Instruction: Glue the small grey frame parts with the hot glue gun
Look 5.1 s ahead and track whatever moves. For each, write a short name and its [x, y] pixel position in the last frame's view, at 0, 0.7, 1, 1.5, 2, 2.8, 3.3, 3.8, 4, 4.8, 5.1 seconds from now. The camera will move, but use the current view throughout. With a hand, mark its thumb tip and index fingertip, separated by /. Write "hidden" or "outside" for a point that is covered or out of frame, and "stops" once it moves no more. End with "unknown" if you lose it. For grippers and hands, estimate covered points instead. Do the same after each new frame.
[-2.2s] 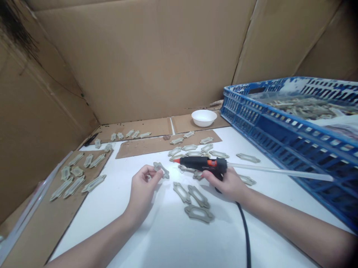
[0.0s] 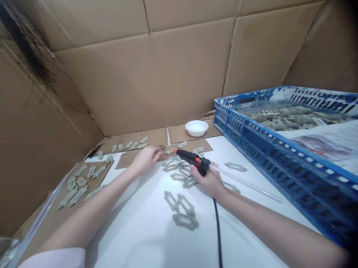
black hot glue gun: [192, 159] [192, 160] [188, 172] [185, 190] [185, 189] [185, 190] [184, 192] [182, 195] stops
small grey frame part: [168, 162] [169, 155] [153, 166] [157, 174] [158, 175] [157, 175] [158, 177] [158, 178] [158, 178] [158, 178] [149, 171]
left hand: [161, 151]/[161, 154] [167, 159]/[166, 160] [157, 167]/[155, 166] [161, 176]/[159, 169] [161, 176]/[160, 166] [162, 177]/[159, 166] [162, 180]/[159, 167] [162, 181]/[161, 169] [162, 181]/[161, 169] [162, 181]/[160, 169] [151, 174]/[146, 165]
right hand: [192, 166]/[193, 169] [192, 167]/[193, 168] [189, 179]/[193, 183] [189, 195]/[185, 188] [188, 195]/[185, 186] [188, 193]/[185, 187] [188, 191]/[187, 189] [186, 193]/[189, 193] [187, 191]/[190, 194] [186, 192]/[188, 192] [187, 194]/[185, 194]

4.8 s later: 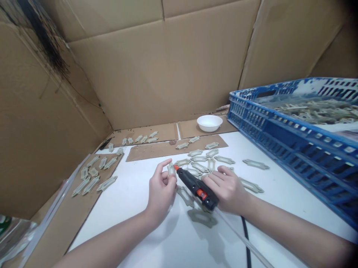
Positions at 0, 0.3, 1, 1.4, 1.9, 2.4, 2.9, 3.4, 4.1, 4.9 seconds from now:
black hot glue gun: [197, 188] [196, 190] [201, 172] [201, 171] [201, 171] [201, 171] [205, 165] [211, 159] [211, 157] [208, 158]
small grey frame part: [171, 170] [163, 163] [168, 163] [169, 163] [170, 164] [169, 164] [168, 162] [166, 161] [156, 153] [131, 144]
left hand: [176, 173]/[173, 162] [166, 166]/[160, 156] [170, 164]/[169, 168] [171, 165]/[170, 169] [171, 166]/[170, 170] [171, 166]/[169, 170] [169, 165]/[168, 167] [167, 162]/[168, 164] [156, 153]/[156, 156] [135, 146]/[131, 149]
right hand: [204, 187]/[204, 187] [205, 188]/[201, 189] [202, 179]/[204, 182] [202, 177]/[202, 181] [201, 177]/[202, 180] [201, 178]/[203, 182] [204, 172]/[204, 173] [209, 165]/[209, 166] [209, 165]/[210, 168] [206, 165]/[206, 165]

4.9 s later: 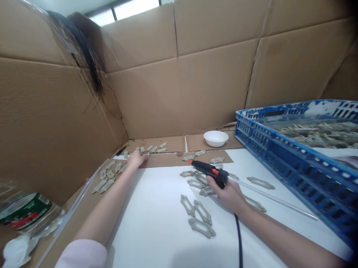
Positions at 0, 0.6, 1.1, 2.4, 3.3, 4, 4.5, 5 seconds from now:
black hot glue gun: [210, 171] [208, 172] [212, 168] [209, 175] [204, 187] [204, 190] stops
small grey frame part: [143, 153] [141, 150] [170, 143] [171, 146] stops
small grey frame part: [188, 158] [188, 158] [188, 158] [175, 167] [178, 173] stops
left hand: [146, 155]/[142, 157] [143, 154]/[139, 156] [169, 144]/[166, 146] [178, 169]/[174, 167] [182, 176]/[180, 174] [182, 177]/[180, 176] stops
right hand: [208, 177]/[209, 178] [208, 177]/[209, 180] [211, 173]/[211, 177] [209, 181]/[214, 188] [205, 195]/[205, 190] [205, 195]/[205, 190] [204, 195]/[207, 192] [204, 196]/[207, 193]

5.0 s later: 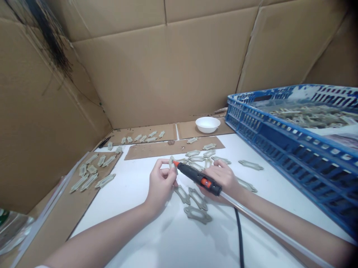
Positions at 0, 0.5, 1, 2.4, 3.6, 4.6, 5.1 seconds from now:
black hot glue gun: [199, 178] [198, 178] [197, 177] [200, 167] [198, 167] [199, 166] [213, 153]
left hand: [176, 167]/[174, 167] [177, 166]/[174, 165] [177, 167]/[174, 166] [169, 162]/[166, 169] [170, 162]/[168, 168] [168, 161]/[168, 166] [169, 160]/[170, 164]
right hand: [200, 184]/[202, 180] [200, 184]/[201, 179] [199, 183]/[200, 178] [200, 175]/[201, 177] [198, 175]/[200, 179] [199, 173]/[200, 177] [209, 160]/[207, 163]

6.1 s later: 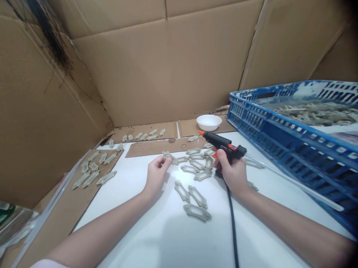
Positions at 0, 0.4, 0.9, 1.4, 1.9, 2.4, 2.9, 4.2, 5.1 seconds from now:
black hot glue gun: [223, 144] [219, 146] [212, 148] [212, 147] [212, 148] [200, 165] [198, 168] [197, 172] [197, 173]
small grey frame part: [169, 157] [152, 148] [136, 144] stops
small grey frame part: [182, 160] [182, 160] [182, 160] [182, 160] [180, 157] [173, 154] [173, 156] stops
left hand: [172, 159]/[173, 163] [155, 149]/[151, 154] [138, 141]/[134, 144] [154, 144]/[152, 148] [176, 159]/[176, 159] [173, 157]/[172, 158] [177, 159]/[172, 164] stops
right hand: [218, 151]/[213, 154] [215, 152]/[212, 159] [210, 154]/[210, 164] [210, 153]/[209, 162] [210, 155]/[210, 163] [201, 174]/[203, 172] [200, 177]/[201, 173] [199, 179]/[203, 176] [202, 178]/[201, 174]

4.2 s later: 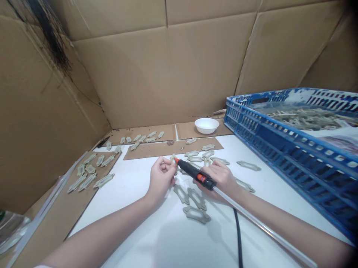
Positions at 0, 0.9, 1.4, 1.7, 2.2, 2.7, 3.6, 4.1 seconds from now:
black hot glue gun: [196, 174] [196, 176] [196, 175] [196, 175] [194, 173] [200, 163] stops
small grey frame part: [174, 162] [174, 161] [174, 160] [173, 160] [170, 157] [166, 156] [171, 158] [172, 159]
left hand: [178, 164]/[171, 168] [178, 163]/[172, 167] [177, 164]/[171, 167] [176, 164]/[171, 167] [172, 160]/[169, 161] [168, 157]/[166, 155] [174, 160]/[169, 164] [173, 161]/[168, 165]
right hand: [199, 181]/[202, 179] [201, 180]/[200, 177] [201, 180]/[199, 176] [202, 180]/[199, 176] [197, 181]/[200, 177] [201, 170]/[202, 177] stops

